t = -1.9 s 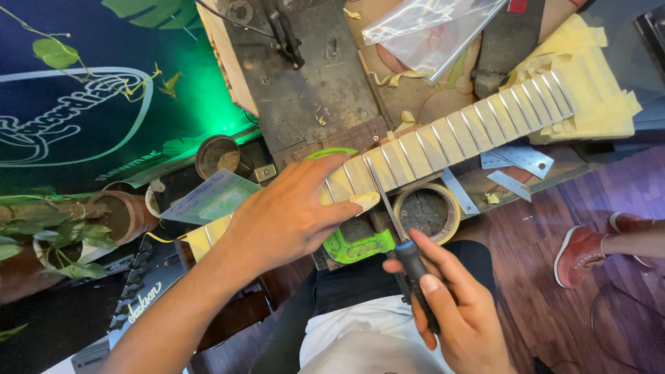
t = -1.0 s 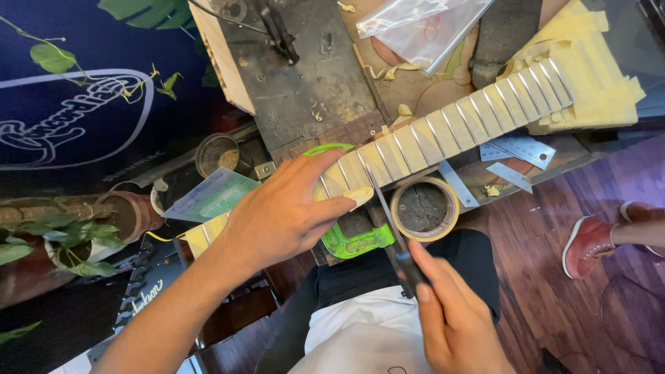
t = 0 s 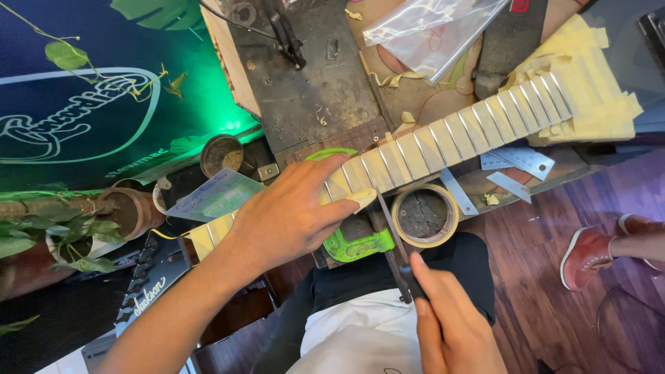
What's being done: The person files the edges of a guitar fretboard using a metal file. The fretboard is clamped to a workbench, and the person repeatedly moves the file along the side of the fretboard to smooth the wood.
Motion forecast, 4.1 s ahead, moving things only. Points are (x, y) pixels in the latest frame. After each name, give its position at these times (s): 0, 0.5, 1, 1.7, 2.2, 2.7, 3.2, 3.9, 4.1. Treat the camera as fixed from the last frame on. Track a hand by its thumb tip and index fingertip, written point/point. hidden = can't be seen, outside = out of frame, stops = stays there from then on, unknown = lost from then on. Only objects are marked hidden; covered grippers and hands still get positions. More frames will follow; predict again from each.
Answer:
metal file with black and blue handle: (403, 258) (393, 233) (409, 266) (397, 233) (402, 246) (400, 234) (389, 224) (403, 254) (384, 208)
right hand: (422, 298)/(412, 254) (411, 278)/(403, 234) (430, 307)/(421, 263) (415, 274)/(406, 228) (422, 285)/(411, 240) (417, 277)/(415, 225) (400, 270)/(397, 225) (413, 293)/(411, 245) (396, 256)/(393, 207)

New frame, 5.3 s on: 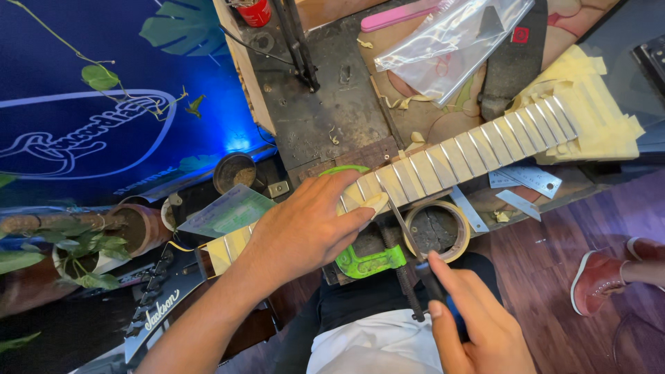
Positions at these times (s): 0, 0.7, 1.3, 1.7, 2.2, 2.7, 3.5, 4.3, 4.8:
metal file with black and blue handle: (418, 257) (401, 231) (398, 224) (412, 262) (408, 253) (415, 259) (401, 231) (402, 232) (423, 281)
left hand: (362, 223)/(362, 211) (365, 225)/(360, 214) (355, 230)/(360, 222) (353, 228)/(360, 219) (353, 227)/(362, 221) (352, 229)/(361, 220) stops
right hand: (435, 300)/(428, 251) (418, 273)/(412, 225) (413, 268)/(410, 221) (423, 300)/(416, 254) (424, 295)/(417, 249) (436, 305)/(426, 258) (424, 280)/(414, 232) (426, 286)/(417, 238) (441, 316)/(430, 268)

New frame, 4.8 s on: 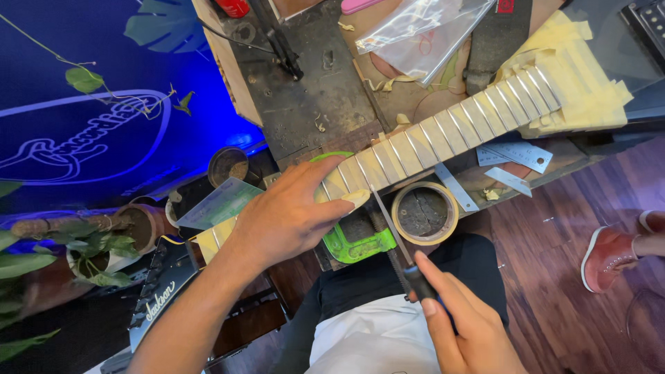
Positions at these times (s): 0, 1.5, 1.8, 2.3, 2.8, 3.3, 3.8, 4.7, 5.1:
metal file with black and blue handle: (408, 262) (396, 234) (381, 204) (391, 244) (392, 247) (379, 212) (377, 206) (397, 254) (399, 252)
left hand: (334, 214)/(346, 206) (336, 213)/(347, 206) (347, 208)/(340, 199) (341, 209)/(339, 205) stops
right hand: (426, 295)/(415, 248) (419, 276)/(408, 229) (399, 243)/(393, 200) (402, 287)/(398, 246) (397, 288)/(398, 244) (388, 263)/(388, 218) (385, 253)/(387, 206) (404, 295)/(404, 254) (406, 288)/(404, 247)

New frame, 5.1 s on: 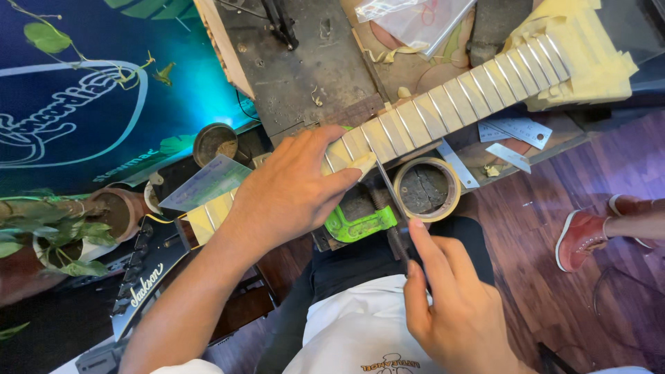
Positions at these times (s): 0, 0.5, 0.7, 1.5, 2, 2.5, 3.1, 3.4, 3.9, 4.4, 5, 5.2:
metal file with black and blue handle: (407, 225) (403, 218) (383, 170) (404, 228) (396, 200) (383, 175) (404, 214) (390, 162) (439, 213) (403, 225) (408, 228) (395, 206)
left hand: (344, 184)/(351, 172) (344, 182)/(352, 168) (346, 181)/(350, 170) (343, 185)/(347, 180) (348, 182)/(349, 173) (351, 179)/(348, 168) (353, 178)/(348, 168) (353, 180)/(348, 170) (354, 183)/(360, 154) (351, 188)/(347, 180) stops
right hand: (414, 262)/(413, 220) (408, 254)/(408, 207) (392, 220)/(393, 172) (412, 275)/(409, 229) (403, 249)/(401, 201) (392, 227)/(393, 175) (410, 257)/(410, 207) (400, 211)/(401, 156) (451, 259)/(455, 215) (414, 270)/(412, 224) (417, 270)/(412, 227) (407, 256)/(405, 211)

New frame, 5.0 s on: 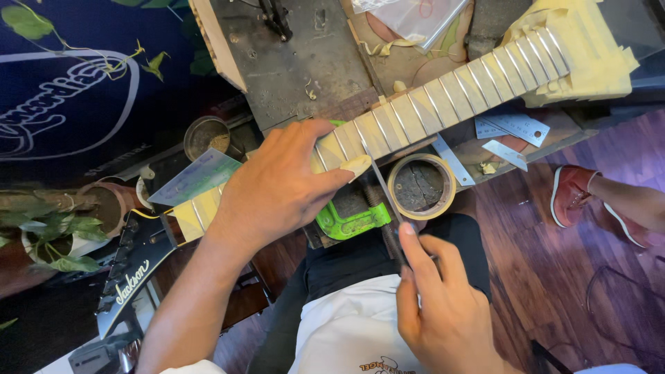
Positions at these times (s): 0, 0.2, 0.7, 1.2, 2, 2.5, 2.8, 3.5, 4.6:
metal file with black and blue handle: (402, 228) (389, 205) (386, 207) (395, 225) (401, 228) (415, 221) (399, 224) stops
right hand: (410, 270)/(406, 226) (400, 257)/(399, 210) (394, 255)/(394, 208) (403, 275)/(402, 226) (405, 268)/(406, 220) (428, 266)/(430, 222) (408, 272)/(407, 228) (405, 260)/(405, 214) (416, 266)/(411, 221)

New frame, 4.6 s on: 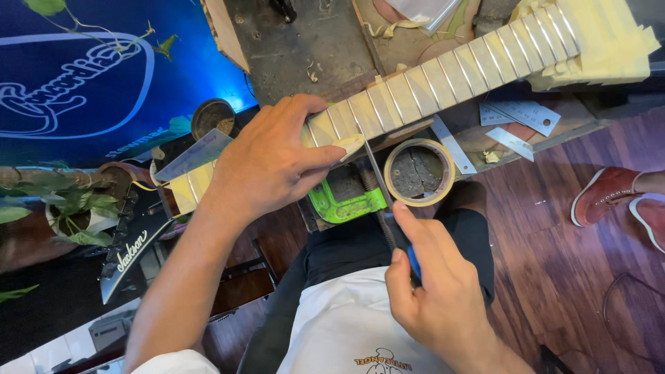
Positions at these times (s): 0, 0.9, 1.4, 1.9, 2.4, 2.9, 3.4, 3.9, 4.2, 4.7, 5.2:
metal file with black and blue handle: (392, 206) (377, 169) (367, 144) (380, 148) (392, 196) (389, 176) (378, 171) (391, 185) (390, 184) (389, 189) (386, 191)
right hand: (403, 249)/(399, 202) (388, 220)/(385, 170) (380, 201)/(378, 148) (391, 196)/(391, 143) (415, 241)/(409, 193) (408, 215)/(399, 172) (397, 219)/(389, 171) (407, 227)/(400, 182) (404, 230)/(400, 183) (404, 235)/(397, 190) (401, 238)/(394, 193)

